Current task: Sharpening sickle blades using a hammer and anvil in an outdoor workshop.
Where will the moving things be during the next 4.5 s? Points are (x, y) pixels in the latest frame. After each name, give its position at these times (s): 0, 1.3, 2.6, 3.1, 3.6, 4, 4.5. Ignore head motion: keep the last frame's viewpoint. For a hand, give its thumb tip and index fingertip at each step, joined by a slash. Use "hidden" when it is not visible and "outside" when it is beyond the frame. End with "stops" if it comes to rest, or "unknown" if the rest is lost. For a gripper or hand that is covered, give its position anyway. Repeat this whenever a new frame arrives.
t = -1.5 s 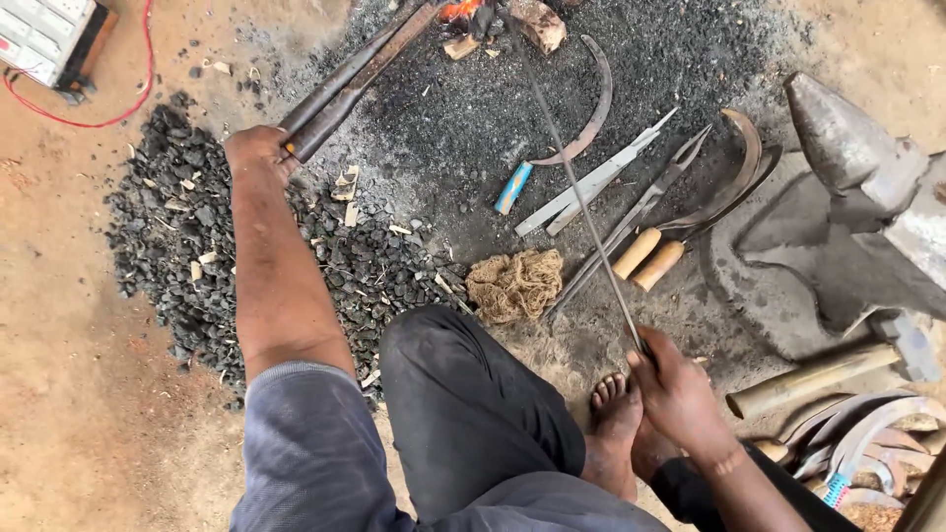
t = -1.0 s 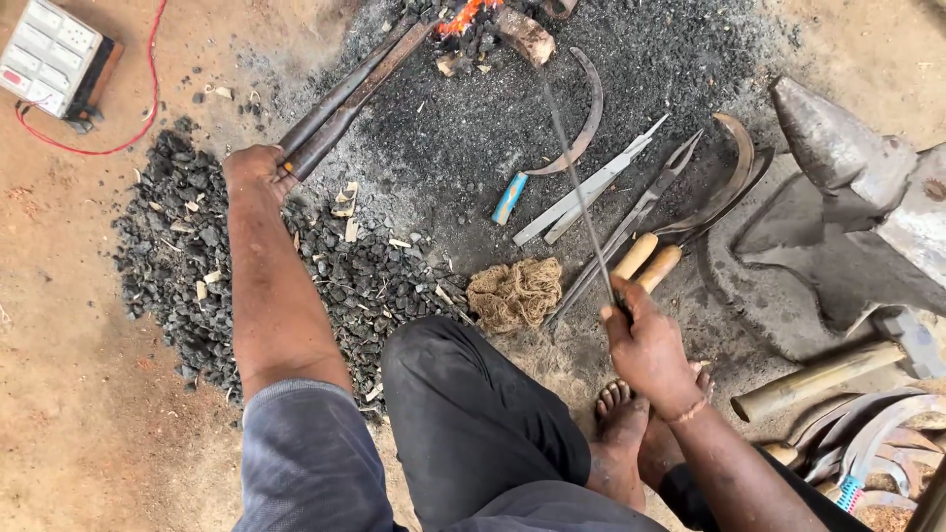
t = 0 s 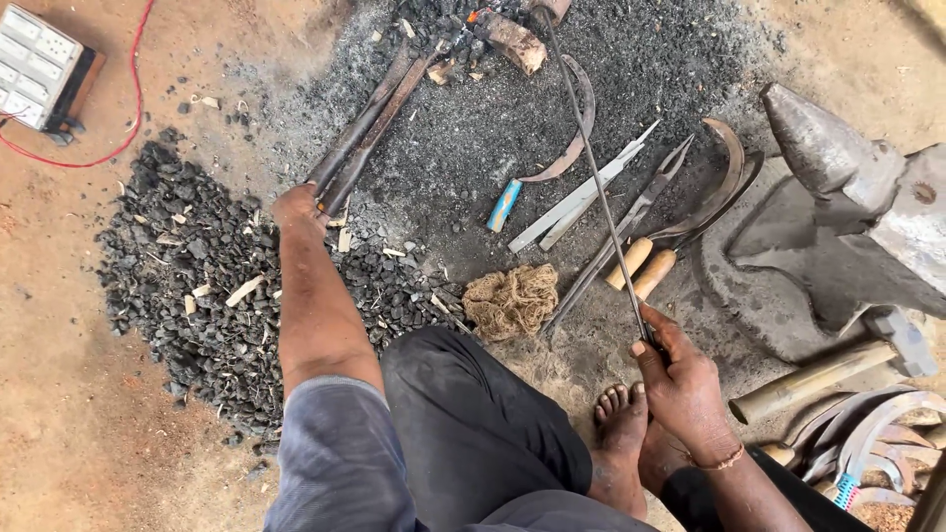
long thin metal poker: (599, 180) (545, 288) (586, 199) (634, 164) (588, 159) (573, 161) (518, 163)
dark iron bar with flared end: (359, 123) hidden (301, 219) (301, 219) (301, 219) (301, 219) (370, 108)
rusty iron bar with orange tip: (375, 133) hidden (336, 212) (336, 212) (336, 212) (336, 212) (389, 120)
left hand: (313, 184)/(315, 184) (556, 337)/(551, 325) (552, 280)/(531, 244) (553, 288)/(533, 258) (553, 290)/(533, 263) (439, 181)/(405, 150) (353, 173)/(333, 131)
right hand: (635, 349)/(645, 308) (592, 389)/(582, 346) (614, 278)/(611, 241) (670, 245)/(671, 205) (622, 233)/(618, 201) (614, 249)/(604, 209) (585, 289)/(575, 247)

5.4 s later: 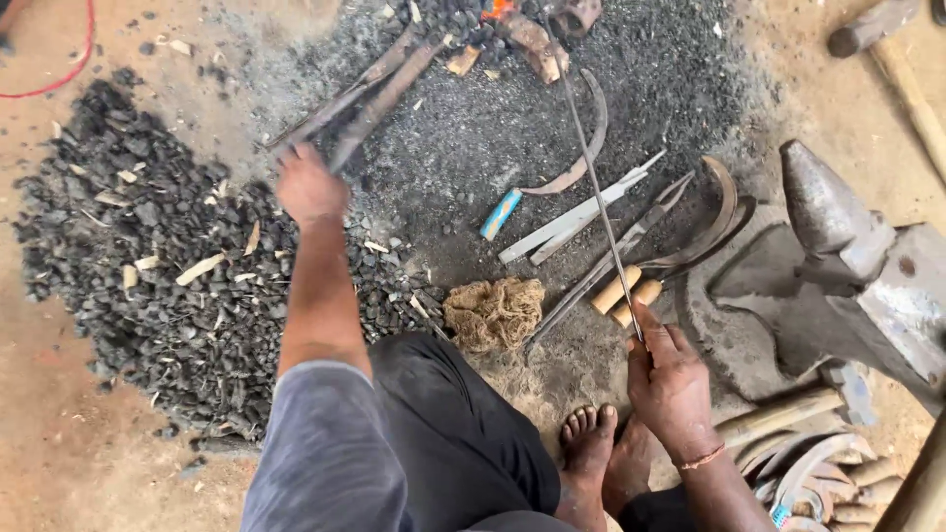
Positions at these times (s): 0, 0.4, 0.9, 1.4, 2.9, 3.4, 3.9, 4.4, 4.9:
long thin metal poker: (594, 177) (615, 172) (619, 177) (611, 211) (583, 274) (559, 225) (573, 188) (589, 241) (587, 186)
dark iron bar with flared end: (347, 95) (368, 73) (357, 88) stops
rusty iron bar with orange tip: (381, 106) (386, 82) (386, 101) stops
left hand: (328, 170)/(303, 149) (322, 139)/(317, 93) (313, 171)/(319, 109) (345, 140)/(259, 98) (565, 369)/(548, 339) (561, 362)/(549, 330) stops
right hand: (639, 344)/(640, 300) (647, 337)/(652, 293) (646, 332)/(653, 291) (639, 374)/(650, 334) (613, 385)/(613, 341) (588, 309)/(583, 270) (602, 303)/(598, 269) (619, 334)/(608, 299) (615, 299)/(612, 259)

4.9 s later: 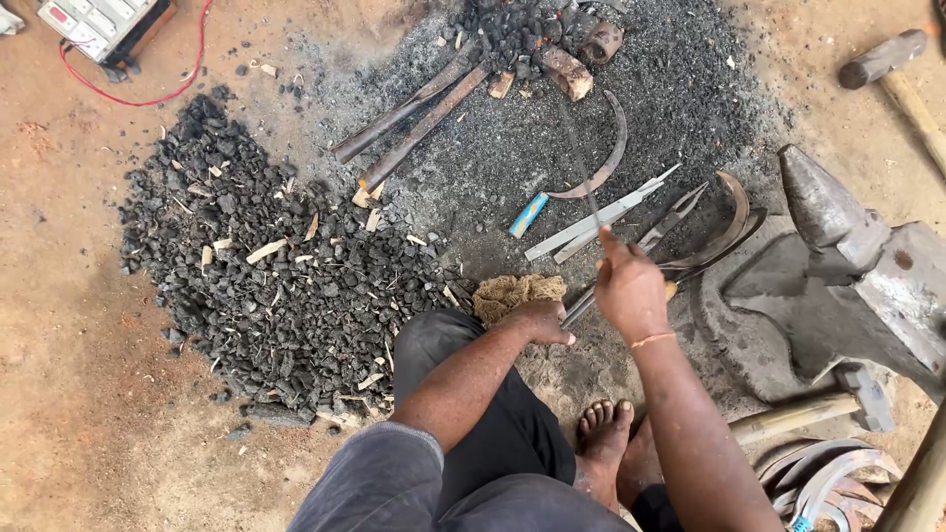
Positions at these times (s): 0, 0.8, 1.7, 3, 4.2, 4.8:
long thin metal poker: (582, 166) (596, 137) (619, 143) hidden (753, 227) (743, 211)
left hand: (570, 345)/(558, 318) (573, 348)/(559, 320) (568, 351)/(556, 322) (362, 254)/(319, 232) (475, 58)/(456, 37) (405, 307)/(387, 263)
right hand: (610, 263)/(606, 228) (631, 269)/(629, 232) (644, 285)/(644, 245) (665, 390)/(673, 373) (760, 421)/(776, 391) (747, 402)/(762, 368)

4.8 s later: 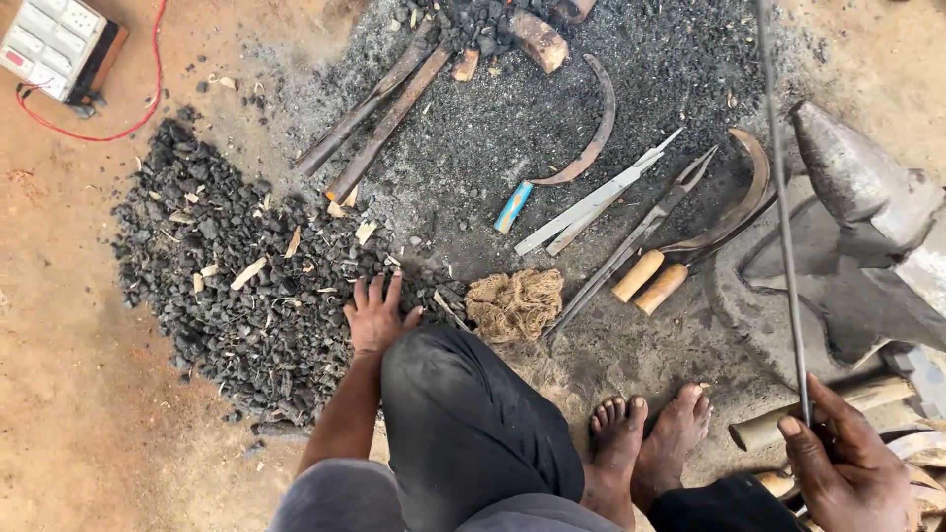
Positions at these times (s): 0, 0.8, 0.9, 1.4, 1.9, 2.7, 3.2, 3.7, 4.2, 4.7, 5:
long thin metal poker: (782, 199) (775, 212) (780, 215) (761, 207) (719, 222) (722, 194) (727, 184) (606, 296) (554, 257) (556, 262) (542, 214)
handful of black charcoal: (377, 296) (396, 260) (415, 198) hidden hidden hidden hidden hidden hidden hidden hidden
left hand: (421, 315)/(398, 274) (408, 257)/(400, 241) (426, 194)/(418, 174) (455, 156)/(458, 116) (434, 324)/(417, 293) (409, 309)/(407, 297) outside (597, 445)/(602, 397) (580, 378)/(572, 356) (581, 379)/(578, 351) (579, 377)/(575, 348)
right hand: (784, 427)/(805, 387) (790, 430)/(810, 389) (790, 429)/(811, 387) (788, 432)/(805, 389) (763, 433)/(780, 389) (764, 425)/(784, 382) (773, 429)/(791, 383) (648, 420)/(650, 376) (581, 357)/(583, 318) (600, 404)/(609, 367) (580, 339)/(583, 301)

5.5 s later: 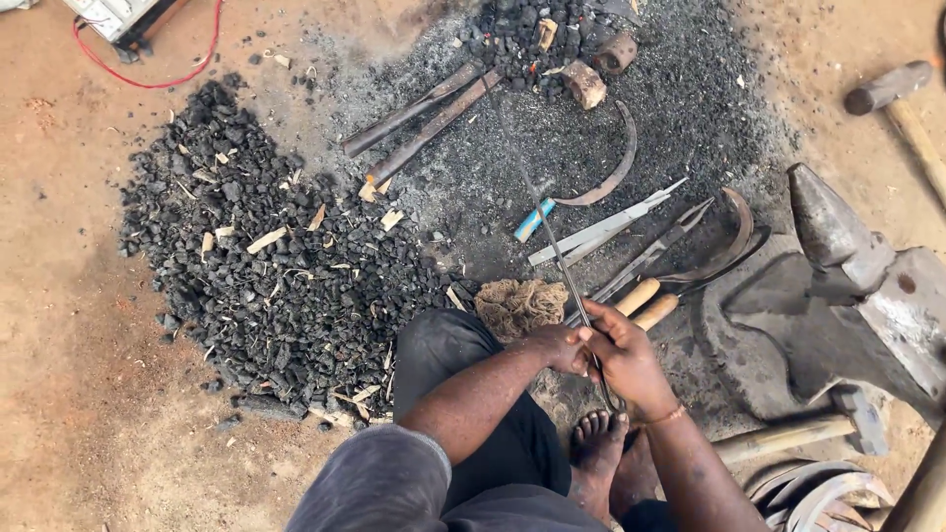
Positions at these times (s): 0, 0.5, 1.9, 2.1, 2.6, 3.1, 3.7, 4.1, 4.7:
long thin metal poker: (553, 244) (535, 218) (603, 252) (596, 224) (589, 208) (605, 150) (623, 125) (649, 96) (671, 115)
left hand: (586, 374)/(583, 362) (574, 371)/(583, 345) (583, 376)/(578, 354) (578, 372)/(575, 353) (583, 372)/(579, 348) (577, 370)/(572, 349) (589, 364)/(581, 340) (410, 292)/(377, 266) (377, 335)/(332, 307)
right hand: (582, 333)/(580, 304) (539, 250)/(532, 231) (623, 363)/(630, 331) (616, 335)/(620, 301) (604, 328)/(610, 295) (610, 235)/(616, 208) (618, 232)/(628, 203) (647, 139)/(651, 118) (661, 206)/(664, 187)

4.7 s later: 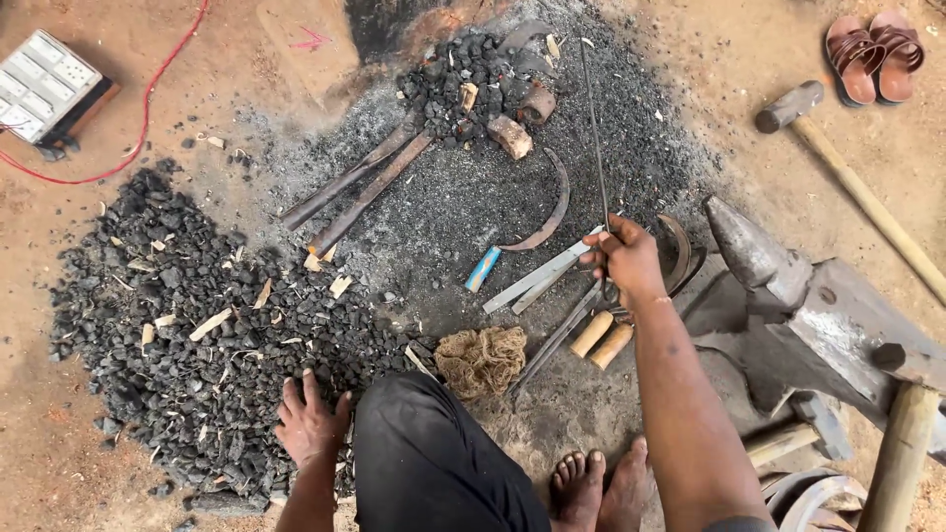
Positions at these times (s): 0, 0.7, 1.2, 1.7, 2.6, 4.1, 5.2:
long thin metal poker: (599, 155) (616, 196) (761, 265) (724, 274) (661, 281) (629, 297) (613, 313)
handful of black charcoal: (315, 402) (342, 412) (424, 191) hidden hidden hidden hidden
left hand: (348, 395)/(298, 372) (348, 414)/(343, 395) (433, 194)/(424, 181) (430, 297)/(426, 253) (366, 375)/(358, 369) (345, 388)/(310, 372) (391, 273)/(358, 247)
right hand: (603, 238)/(603, 219) (631, 281)/(632, 256) (793, 486)/(791, 441) (766, 498)/(765, 452) (722, 477)/(717, 435) (695, 480)/(691, 440) (688, 496)/(680, 453)

